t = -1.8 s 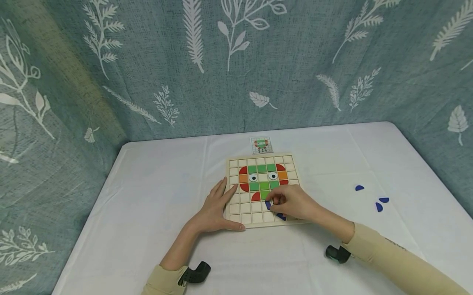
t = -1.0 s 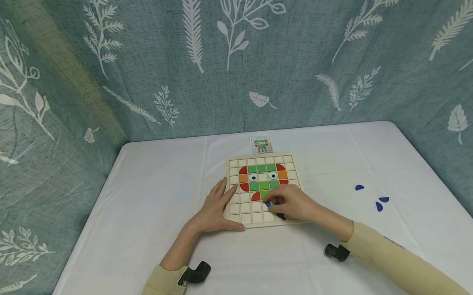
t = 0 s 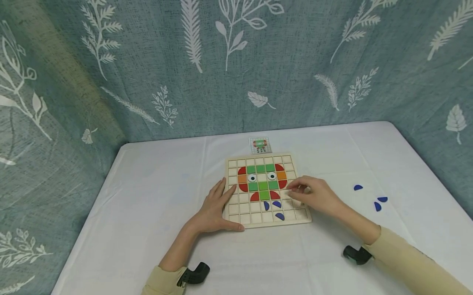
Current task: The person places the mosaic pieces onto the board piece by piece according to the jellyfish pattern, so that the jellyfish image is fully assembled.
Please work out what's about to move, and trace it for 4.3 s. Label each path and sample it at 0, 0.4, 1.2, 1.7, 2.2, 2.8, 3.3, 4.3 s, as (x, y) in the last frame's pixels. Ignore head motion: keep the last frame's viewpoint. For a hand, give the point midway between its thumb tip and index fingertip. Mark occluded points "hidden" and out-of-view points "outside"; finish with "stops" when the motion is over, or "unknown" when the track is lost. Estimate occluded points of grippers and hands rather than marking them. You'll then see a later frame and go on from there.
blue semicircle mosaic piece: (358, 188) (353, 187) (345, 187) (341, 189) (337, 189) (291, 201) (269, 215) (268, 217)
right hand: (278, 191) (328, 183) (333, 187) (330, 187) (324, 188) (280, 202) (257, 217) (274, 204)

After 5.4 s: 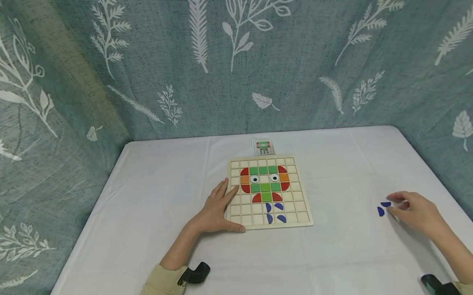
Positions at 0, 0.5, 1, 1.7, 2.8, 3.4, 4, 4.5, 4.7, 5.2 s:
blue semicircle mosaic piece: (386, 204) (360, 198) (353, 199) (314, 196) (259, 205) (255, 207) stops
right hand: (374, 202) (350, 195) (337, 197) (302, 194) (246, 206) (245, 205) (247, 207) (246, 207) (247, 205) (283, 193)

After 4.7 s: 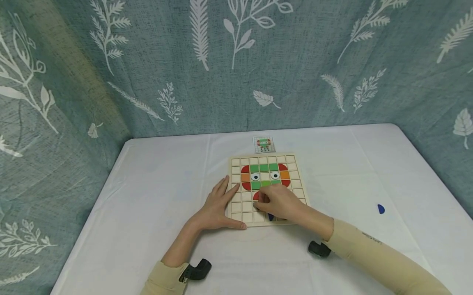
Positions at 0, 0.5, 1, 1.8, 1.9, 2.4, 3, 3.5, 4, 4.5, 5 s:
blue semicircle mosaic piece: (381, 209) (381, 209) (381, 209) (359, 204) (356, 204) (348, 203) (339, 201) (326, 200) (289, 204) (261, 213) (259, 214)
right hand: (248, 203) (284, 191) (350, 197) (345, 204) (343, 203) (335, 203) (325, 202) (311, 200) (278, 200) (252, 209) (248, 212)

